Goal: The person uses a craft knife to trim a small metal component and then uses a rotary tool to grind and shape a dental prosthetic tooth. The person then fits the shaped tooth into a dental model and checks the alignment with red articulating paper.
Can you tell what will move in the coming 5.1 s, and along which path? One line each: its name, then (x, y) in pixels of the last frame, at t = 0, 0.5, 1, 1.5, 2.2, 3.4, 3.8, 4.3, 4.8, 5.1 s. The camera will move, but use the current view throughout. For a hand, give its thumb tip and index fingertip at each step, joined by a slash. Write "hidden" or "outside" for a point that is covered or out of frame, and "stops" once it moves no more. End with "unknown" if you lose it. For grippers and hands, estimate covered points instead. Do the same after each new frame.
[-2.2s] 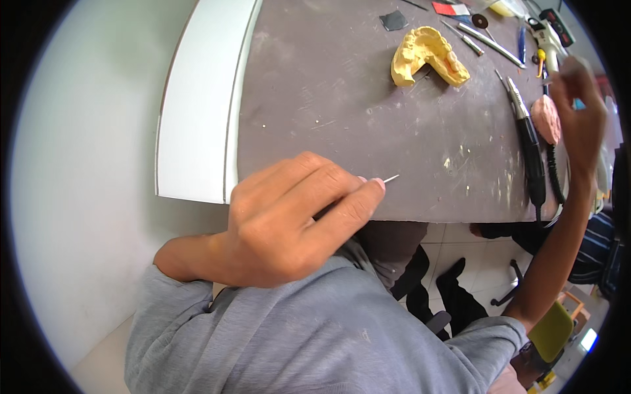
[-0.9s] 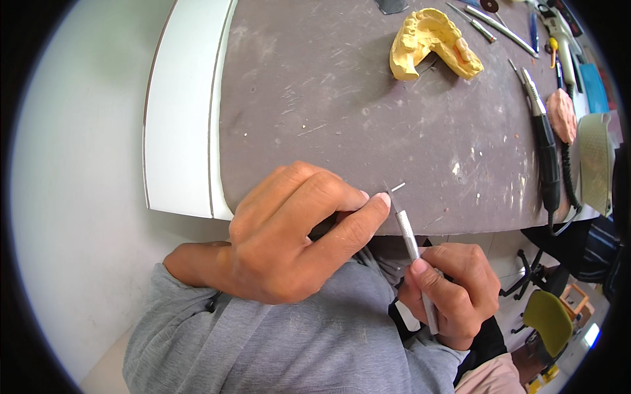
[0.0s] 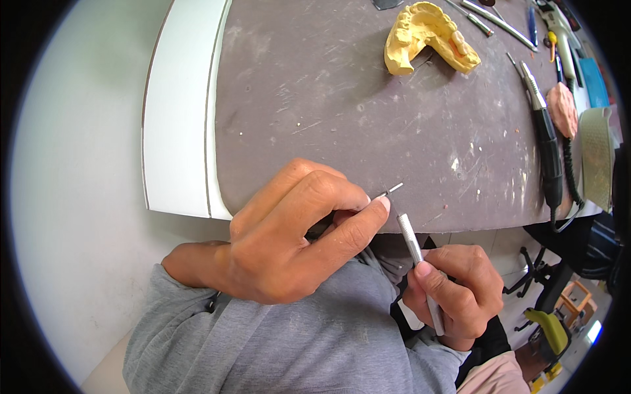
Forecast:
silver craft knife: (417, 259) (428, 255) (431, 253) (428, 263) (428, 264) (437, 264) (452, 270) (421, 284) (401, 276) (396, 274)
small metal bur with gray grinding tip: (391, 189) (382, 194) (385, 196) (384, 200) (389, 199) (391, 202) (380, 201) (377, 186) (375, 190) (376, 192)
left hand: (353, 215)/(383, 204) (352, 220)/(375, 211) (357, 231)/(371, 217) (358, 231)/(379, 215) (367, 230)/(383, 225) (362, 238)/(360, 242) (346, 232)/(374, 222) (325, 203)/(359, 196) (322, 206)/(358, 199) (320, 208)/(359, 203)
right hand: (405, 269)/(421, 265) (409, 269)/(425, 263) (416, 260)/(435, 254) (414, 268)/(434, 259) (421, 273)/(435, 264) (425, 275)/(441, 269) (451, 293)/(470, 267) (398, 290)/(431, 289) (384, 276)/(404, 276) (381, 271)/(401, 269)

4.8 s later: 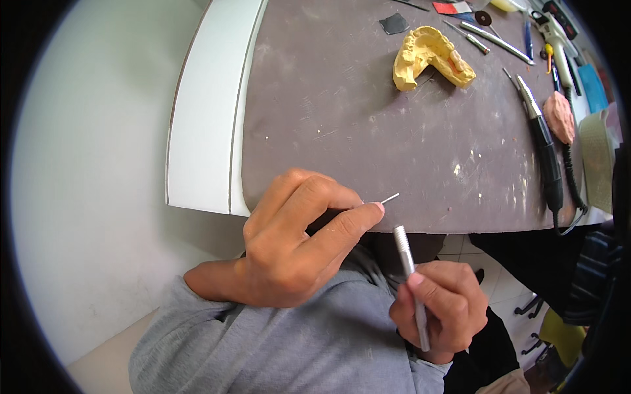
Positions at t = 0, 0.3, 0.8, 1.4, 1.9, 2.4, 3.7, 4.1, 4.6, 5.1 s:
silver craft knife: (411, 278) (407, 276) (402, 274) (412, 264) (414, 261) (448, 279) (403, 267) (394, 264) stops
small metal bur with gray grinding tip: (387, 199) (389, 201) (388, 199) (385, 199) (386, 197) hidden (375, 187) (370, 189) (372, 189) (372, 194)
left hand: (340, 214)/(373, 205) (338, 217)/(374, 208) (337, 214)/(372, 204) (338, 213)/(369, 202) (343, 209)/(370, 200) (306, 265)/(338, 256) (355, 196)/(368, 186) (349, 194)/(361, 184) (353, 191)/(364, 187) (353, 192)/(363, 191)
right hand: (396, 280)/(414, 276) (393, 276)/(411, 268) (389, 273)/(404, 266) (400, 270)/(414, 260) (403, 265)/(417, 258) (456, 298)/(456, 273) (367, 238)/(392, 228) (358, 231)/(385, 221) (358, 233)/(382, 228) (360, 231)/(381, 225)

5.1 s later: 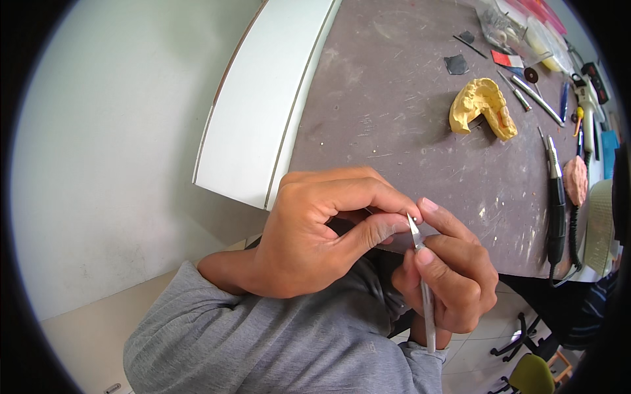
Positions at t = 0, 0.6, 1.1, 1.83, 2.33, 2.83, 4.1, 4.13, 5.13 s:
silver craft knife: (425, 283) (422, 280) (425, 274) (430, 277) (429, 287) (430, 287) (431, 288) (431, 287) (533, 151)
left hand: (398, 214)/(406, 215) (399, 218)/(407, 225) (404, 220)/(408, 225) (402, 221)/(410, 225) (401, 224)/(412, 223) (400, 226)/(411, 225) (397, 231)/(409, 227) (397, 230)/(408, 227) (376, 220)/(388, 210)
right hand: (394, 249)/(419, 248) (392, 247)/(418, 246) (397, 247)/(420, 245) (400, 242)/(431, 242) (405, 259)/(428, 254) (404, 262)/(428, 256) (398, 251)/(429, 250) (397, 251)/(427, 250) (534, 193)/(552, 162)

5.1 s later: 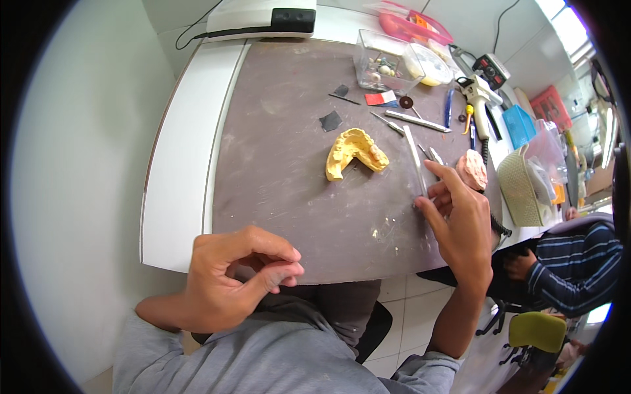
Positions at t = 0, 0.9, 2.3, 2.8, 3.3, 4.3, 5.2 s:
small metal bur with gray grinding tip: hidden (311, 234) (348, 236) (400, 204) (452, 273) hidden (421, 157)
black and silver rotary handpiece: (440, 163) (411, 260) (417, 258) (445, 256) (455, 290) (413, 357) (444, 218)
yellow dental arch model: (354, 150) (354, 150) (354, 150) (354, 150) (354, 150) (354, 150) (355, 164)
left hand: (286, 264)/(291, 254) (314, 242)/(308, 170) (340, 240)/(348, 229) (425, 286)/(430, 244) (453, 318)/(468, 291) (381, 170)/(411, 143) (354, 161)/(364, 147)
right hand: (428, 200)/(439, 168) (399, 269)/(413, 234) (402, 268)/(421, 233) (429, 267)/(452, 225) (452, 314)/(464, 261) (387, 391)/(362, 357) (431, 216)/(434, 200)

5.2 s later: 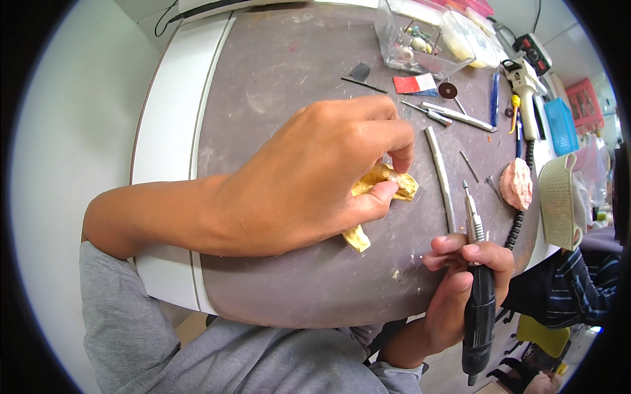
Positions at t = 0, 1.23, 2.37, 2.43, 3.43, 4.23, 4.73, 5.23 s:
small metal bur with gray grinding tip: (465, 186) (427, 117) (440, 261) (438, 259) (426, 250) stops
black and silver rotary handpiece: (479, 291) (450, 234) (437, 349) (437, 347) (424, 338) stops
small ivory prosthetic tooth piece: (393, 178) (421, 196) (412, 260) (412, 259) (414, 254) stops
yellow dental arch model: (375, 192) (356, 236) stops
left hand: (374, 180)/(389, 164) (412, 191)/(440, 163) (402, 263)/(418, 252) stops
right hand: (465, 284)/(471, 241) (408, 195)/(432, 170) (422, 313)/(463, 297) (418, 310)/(463, 296) (406, 296)/(450, 293) stops

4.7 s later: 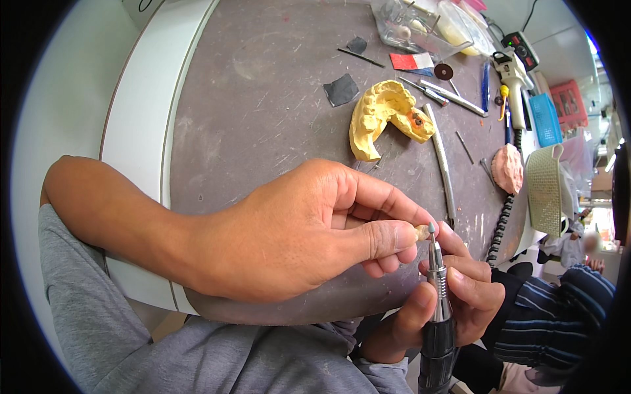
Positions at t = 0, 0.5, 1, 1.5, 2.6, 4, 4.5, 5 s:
small metal bur with gray grinding tip: (432, 230) (431, 228) (431, 232) (428, 230) (427, 228) (426, 229) (430, 235) (448, 227)

